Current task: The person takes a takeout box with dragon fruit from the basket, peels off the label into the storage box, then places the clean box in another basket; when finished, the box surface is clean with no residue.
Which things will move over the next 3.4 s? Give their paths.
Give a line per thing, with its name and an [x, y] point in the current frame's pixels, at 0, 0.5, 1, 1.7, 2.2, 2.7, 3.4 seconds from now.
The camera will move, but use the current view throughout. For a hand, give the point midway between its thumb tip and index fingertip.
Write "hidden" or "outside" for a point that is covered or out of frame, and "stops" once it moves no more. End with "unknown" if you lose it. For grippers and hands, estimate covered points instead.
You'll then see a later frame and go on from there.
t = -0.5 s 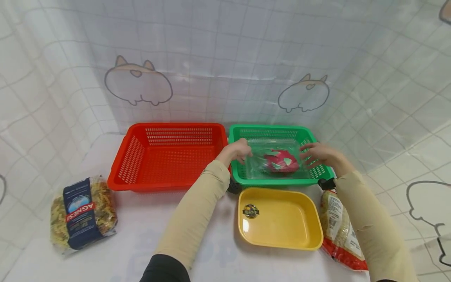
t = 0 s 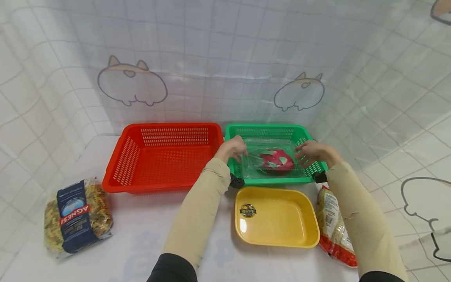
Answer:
left hand: [240, 148] [240, 150] [242, 149] [243, 151] [242, 147] [239, 142] [225, 153]

